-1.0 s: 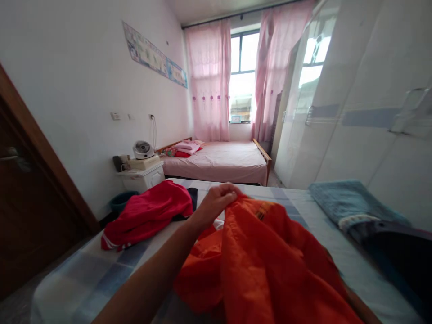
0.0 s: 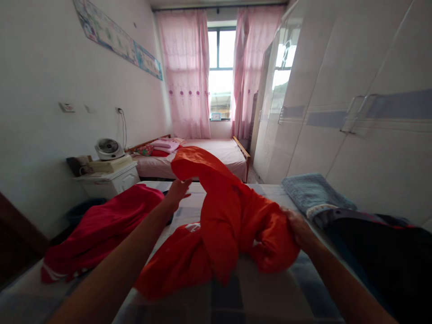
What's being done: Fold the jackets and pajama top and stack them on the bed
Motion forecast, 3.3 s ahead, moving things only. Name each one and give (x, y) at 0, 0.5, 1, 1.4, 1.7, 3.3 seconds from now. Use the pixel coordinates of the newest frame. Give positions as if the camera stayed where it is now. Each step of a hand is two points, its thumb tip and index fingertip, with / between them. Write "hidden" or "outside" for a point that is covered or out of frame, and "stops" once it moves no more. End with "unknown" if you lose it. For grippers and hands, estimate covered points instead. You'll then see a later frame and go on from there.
orange hooded jacket: (226, 223) (231, 228) (224, 267) (231, 265) (221, 241) (217, 241)
right hand: (280, 208)/(273, 209) (276, 214)/(273, 211) (314, 245)/(308, 239) (285, 242)/(285, 239) (284, 191)/(283, 193) (264, 287)/(266, 249)

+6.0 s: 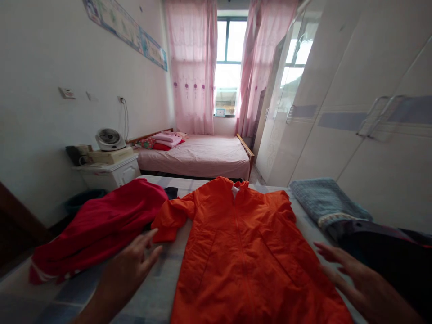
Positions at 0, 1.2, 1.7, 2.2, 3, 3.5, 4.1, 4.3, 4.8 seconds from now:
orange hooded jacket: (240, 252) (247, 235) (243, 232) (245, 228) (239, 232) (237, 233) (245, 236) (237, 235) (241, 244)
left hand: (160, 251)/(160, 236) (215, 250)/(227, 249) (211, 183)/(207, 183) (205, 197)/(206, 192) (196, 214)/(196, 204) (216, 236)/(220, 224) (234, 269)/(238, 244) (233, 269)/(241, 242) (228, 242)/(234, 246)

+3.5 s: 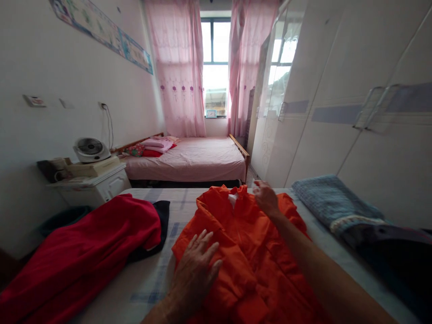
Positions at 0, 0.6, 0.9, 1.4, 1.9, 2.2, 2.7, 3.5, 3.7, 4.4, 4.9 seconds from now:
orange hooded jacket: (243, 252) (252, 255) (244, 258) (249, 267) (253, 270) (255, 267) (252, 267) (244, 262) (244, 261) (243, 243) (229, 232)
left hand: (218, 261)/(221, 245) (244, 305)/(246, 267) (243, 305)/(250, 266) (234, 272)/(242, 274) (255, 258)/(248, 233) (244, 240)/(238, 211) (223, 269)/(241, 256) (239, 284)/(242, 291) (225, 285)/(221, 263) (249, 265)/(249, 244) (249, 268)/(247, 247)
right hand: (255, 189)/(253, 184) (287, 194)/(285, 195) (268, 266)/(259, 265) (273, 248)/(270, 236) (284, 262)/(269, 243) (293, 227)/(285, 221) (293, 238)/(284, 234) (253, 201)/(248, 199) (254, 201)/(248, 192) (251, 186)/(250, 188) (239, 178)/(236, 177)

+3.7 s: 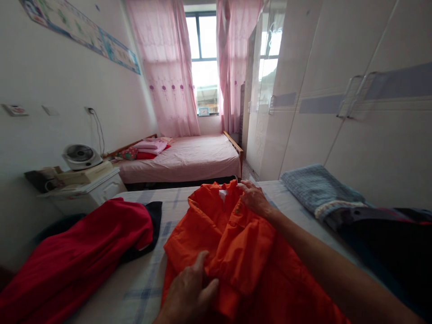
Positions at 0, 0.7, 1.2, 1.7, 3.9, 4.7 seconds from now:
orange hooded jacket: (233, 252) (232, 236) (219, 225) (223, 229) (234, 249) (234, 250)
left hand: (212, 276)/(210, 256) (236, 256)/(236, 236) (237, 259)/(236, 239) (237, 258)/(236, 239) (212, 217)/(213, 208) (238, 252)/(240, 242)
right hand: (242, 195)/(236, 187) (239, 181)/(239, 183) (227, 174)/(225, 174) (231, 180)/(234, 180) (242, 202)/(238, 201) (234, 217)/(228, 212)

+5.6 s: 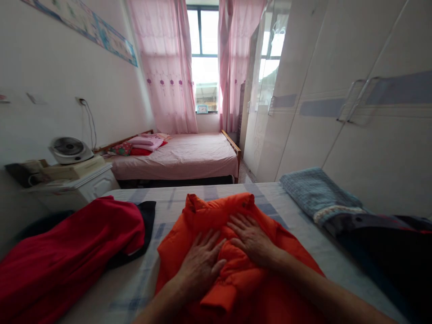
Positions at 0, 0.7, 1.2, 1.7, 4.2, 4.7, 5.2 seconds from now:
orange hooded jacket: (228, 257) (227, 266) outside outside hidden hidden outside
left hand: (224, 255)/(227, 233) outside/(246, 283) unknown
right hand: (233, 230)/(228, 214) (223, 206)/(225, 203) (284, 305)/(270, 302) outside unknown

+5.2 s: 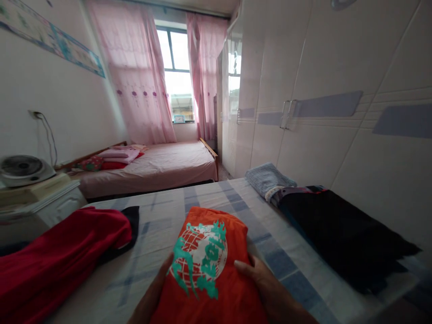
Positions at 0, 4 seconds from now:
orange hooded jacket: (209, 265) (273, 176)
left hand: (184, 258)/(198, 256) (210, 243)/(224, 241)
right hand: (239, 263)/(231, 249) (228, 217)/(226, 209)

